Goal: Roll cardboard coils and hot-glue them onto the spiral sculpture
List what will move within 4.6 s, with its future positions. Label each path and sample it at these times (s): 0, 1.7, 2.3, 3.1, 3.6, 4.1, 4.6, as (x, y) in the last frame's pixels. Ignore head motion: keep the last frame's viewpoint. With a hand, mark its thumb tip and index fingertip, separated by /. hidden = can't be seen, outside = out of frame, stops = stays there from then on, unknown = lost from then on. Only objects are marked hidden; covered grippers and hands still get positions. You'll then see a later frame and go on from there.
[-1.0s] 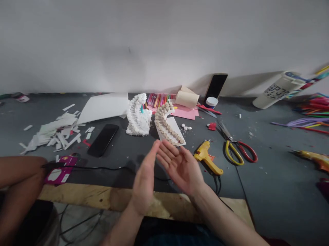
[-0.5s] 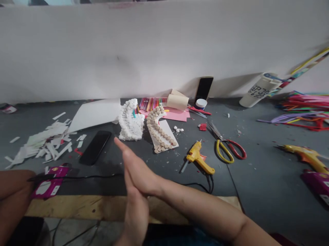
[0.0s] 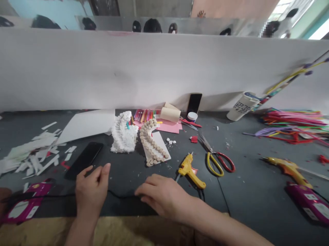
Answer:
beige paper sheet: hidden (167, 197) (140, 211) (156, 195) (154, 217) (154, 210) (155, 212)

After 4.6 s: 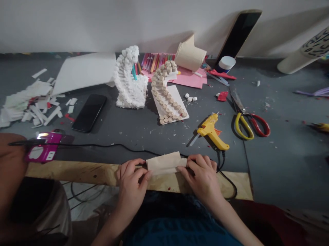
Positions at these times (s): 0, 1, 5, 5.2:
beige paper sheet: (165, 164) (164, 167) (186, 115) (185, 114)
scissors with red and yellow handles: (246, 118) (246, 118) hidden (213, 155)
left hand: (149, 171)/(148, 176) (146, 173)/(154, 167) (177, 102)/(184, 115) (177, 103)/(183, 116)
right hand: (181, 165)/(186, 171) (178, 163)/(182, 160) unknown

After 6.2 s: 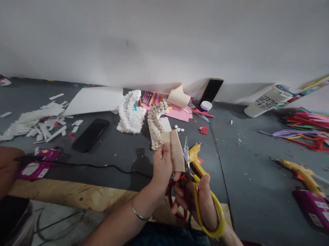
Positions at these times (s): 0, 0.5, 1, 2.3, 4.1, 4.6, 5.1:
beige paper sheet: (175, 150) (175, 152) (176, 155) (173, 151) (210, 182) (217, 190) (228, 184)
scissors with red and yellow handles: (190, 181) (190, 184) (191, 182) (221, 144) (224, 148) stops
yellow hot glue gun: (196, 157) (196, 157) (196, 157) (196, 157) (196, 157) (214, 164) (225, 166)
left hand: (170, 142)/(173, 154) (169, 143)/(173, 154) (170, 146)/(173, 159) (172, 147)/(172, 148) (192, 119)/(197, 123) (195, 124)/(194, 125) (155, 99)/(156, 98)
right hand: (206, 176)/(172, 181) (208, 180)/(179, 180) (206, 177)/(185, 182) (221, 148)/(226, 145) (208, 171)/(211, 173) (219, 182)/(224, 182) (231, 178)/(233, 188)

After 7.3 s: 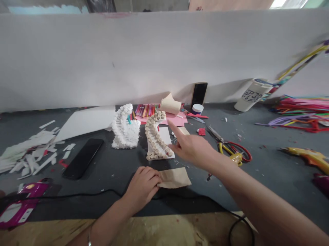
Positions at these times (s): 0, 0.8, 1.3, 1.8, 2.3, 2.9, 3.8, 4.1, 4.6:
beige paper sheet: (174, 178) (162, 178) (170, 176) (171, 176) stops
left hand: (156, 185)/(160, 185) (159, 184)/(158, 185) (159, 182)/(158, 183) (159, 178)/(156, 183) (160, 175)/(154, 182) (159, 176)/(153, 180) (166, 181)/(163, 182) (166, 179)/(163, 182) (161, 179)/(159, 182)
right hand: (172, 148)/(168, 127) (171, 189)/(166, 175) (184, 177)/(183, 178) (185, 176)/(187, 180) (185, 175)/(191, 180) (185, 174)/(190, 174) (183, 177)/(184, 180) (179, 179)/(179, 179) (185, 178)/(187, 181)

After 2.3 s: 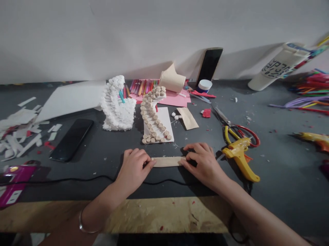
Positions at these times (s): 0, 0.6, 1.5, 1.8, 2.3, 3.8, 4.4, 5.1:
left hand: (155, 160)/(148, 167) (153, 160)/(147, 164) (161, 166)/(157, 167) (161, 164)/(157, 167) (156, 164)/(154, 167) (152, 161)/(149, 166) (159, 166)/(158, 165) (159, 162)/(157, 164)
right hand: (182, 160)/(187, 165) (182, 159)/(187, 159) (180, 162)/(180, 165) (175, 163)/(175, 164) (182, 162)/(183, 165) (185, 160)/(190, 163) (183, 162)/(183, 164) (181, 161)/(183, 162)

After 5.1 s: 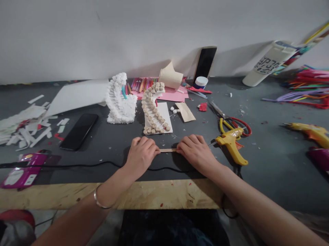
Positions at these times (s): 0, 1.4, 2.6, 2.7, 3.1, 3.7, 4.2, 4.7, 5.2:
beige paper sheet: (168, 150) (166, 149) (168, 156) (168, 156) (167, 156) (171, 145) (166, 143) stops
left hand: (159, 150)/(157, 152) (155, 149)/(156, 153) (166, 159)/(167, 158) (165, 157)/(166, 157) (164, 155)/(164, 155) (169, 142)/(167, 146) (163, 142)/(165, 145) (166, 140)/(163, 143) (167, 143)/(165, 143)
right hand: (178, 148)/(180, 150) (179, 148)/(175, 151) (172, 155)/(169, 158) (172, 155)/(169, 157) (172, 157)/(167, 157) (181, 143)/(177, 150) (169, 144)/(168, 147) (172, 145)/(170, 148) (172, 144)/(168, 145)

